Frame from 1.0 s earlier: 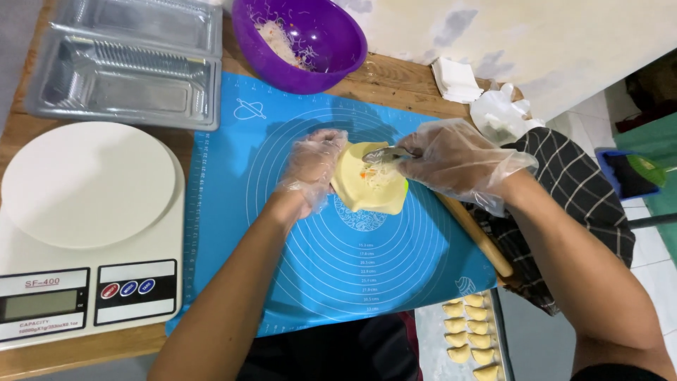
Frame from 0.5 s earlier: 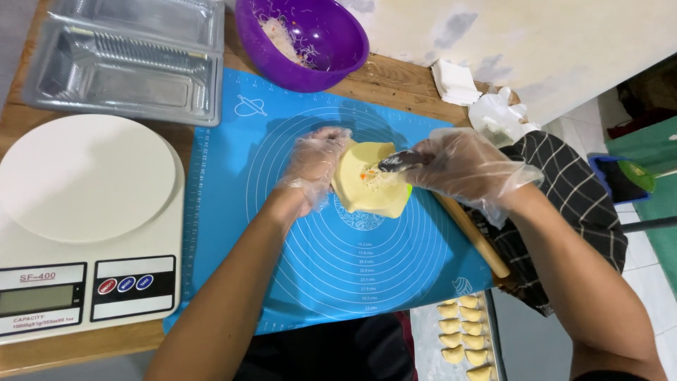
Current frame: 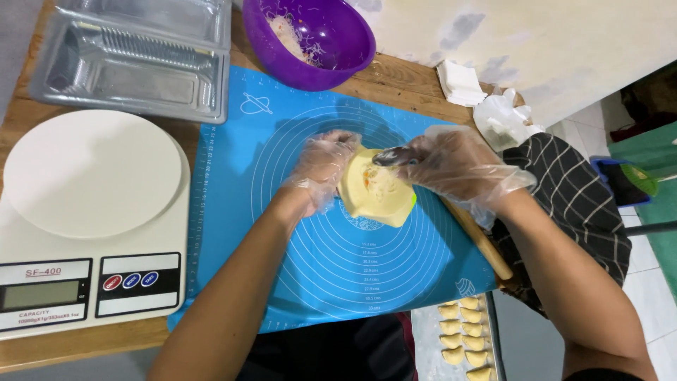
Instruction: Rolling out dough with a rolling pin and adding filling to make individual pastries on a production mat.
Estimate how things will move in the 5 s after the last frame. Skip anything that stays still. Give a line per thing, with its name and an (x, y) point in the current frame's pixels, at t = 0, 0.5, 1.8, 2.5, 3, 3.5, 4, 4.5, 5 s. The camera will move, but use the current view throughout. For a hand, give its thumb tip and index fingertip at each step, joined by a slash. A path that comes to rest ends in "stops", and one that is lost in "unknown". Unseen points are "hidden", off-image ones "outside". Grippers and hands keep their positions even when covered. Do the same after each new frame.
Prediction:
metal spoon: (402, 156) (399, 70) (351, 60) stops
yellow dough wrapper with filling: (376, 186) (371, 185) (365, 160) (379, 173) (380, 177) (379, 159) (382, 162) (391, 156) (388, 157)
lime green dumpling mold: (413, 199) (403, 198) (401, 166) (414, 174) (404, 181) (388, 169) (393, 177) (407, 166) (401, 170)
left hand: (359, 136)/(361, 140) (356, 135)/(359, 147) (346, 120)/(343, 121) (362, 135)/(357, 133) (384, 146)/(374, 136) (405, 194)/(380, 121) (386, 196)/(383, 154) (403, 179)/(390, 152) (391, 175)/(380, 155)
right hand: (398, 175)/(402, 164) (395, 89)/(393, 85) (412, 175)/(400, 167) (410, 183)/(405, 163) (404, 181)/(401, 153) (400, 176)/(403, 141) (409, 140)/(397, 124) (425, 117)/(409, 145) (417, 128)/(411, 127)

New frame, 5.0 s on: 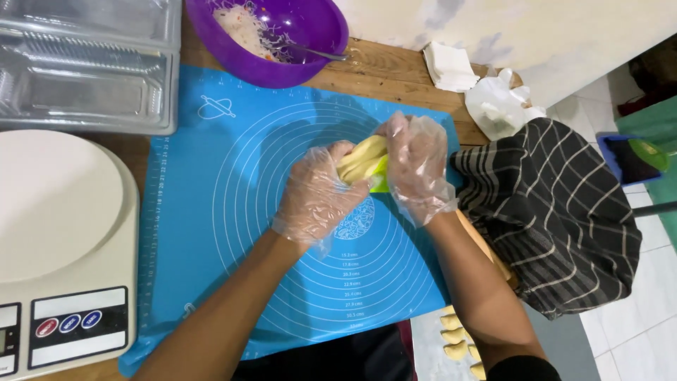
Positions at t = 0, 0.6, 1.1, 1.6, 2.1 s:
yellow dough wrapper with filling: (363, 159) (368, 163) (367, 160) (372, 151) (380, 164)
lime green dumpling mold: (379, 173) (383, 189) (377, 180) (371, 171) (377, 178)
left hand: (368, 178)/(356, 156) (385, 178)/(360, 145) (389, 175)/(363, 141) (396, 180)/(367, 142) (396, 192)/(369, 161)
right hand: (392, 125)/(386, 124) (400, 116)/(377, 153) (389, 124)/(374, 155) (403, 115)/(381, 142) (406, 101)/(370, 154)

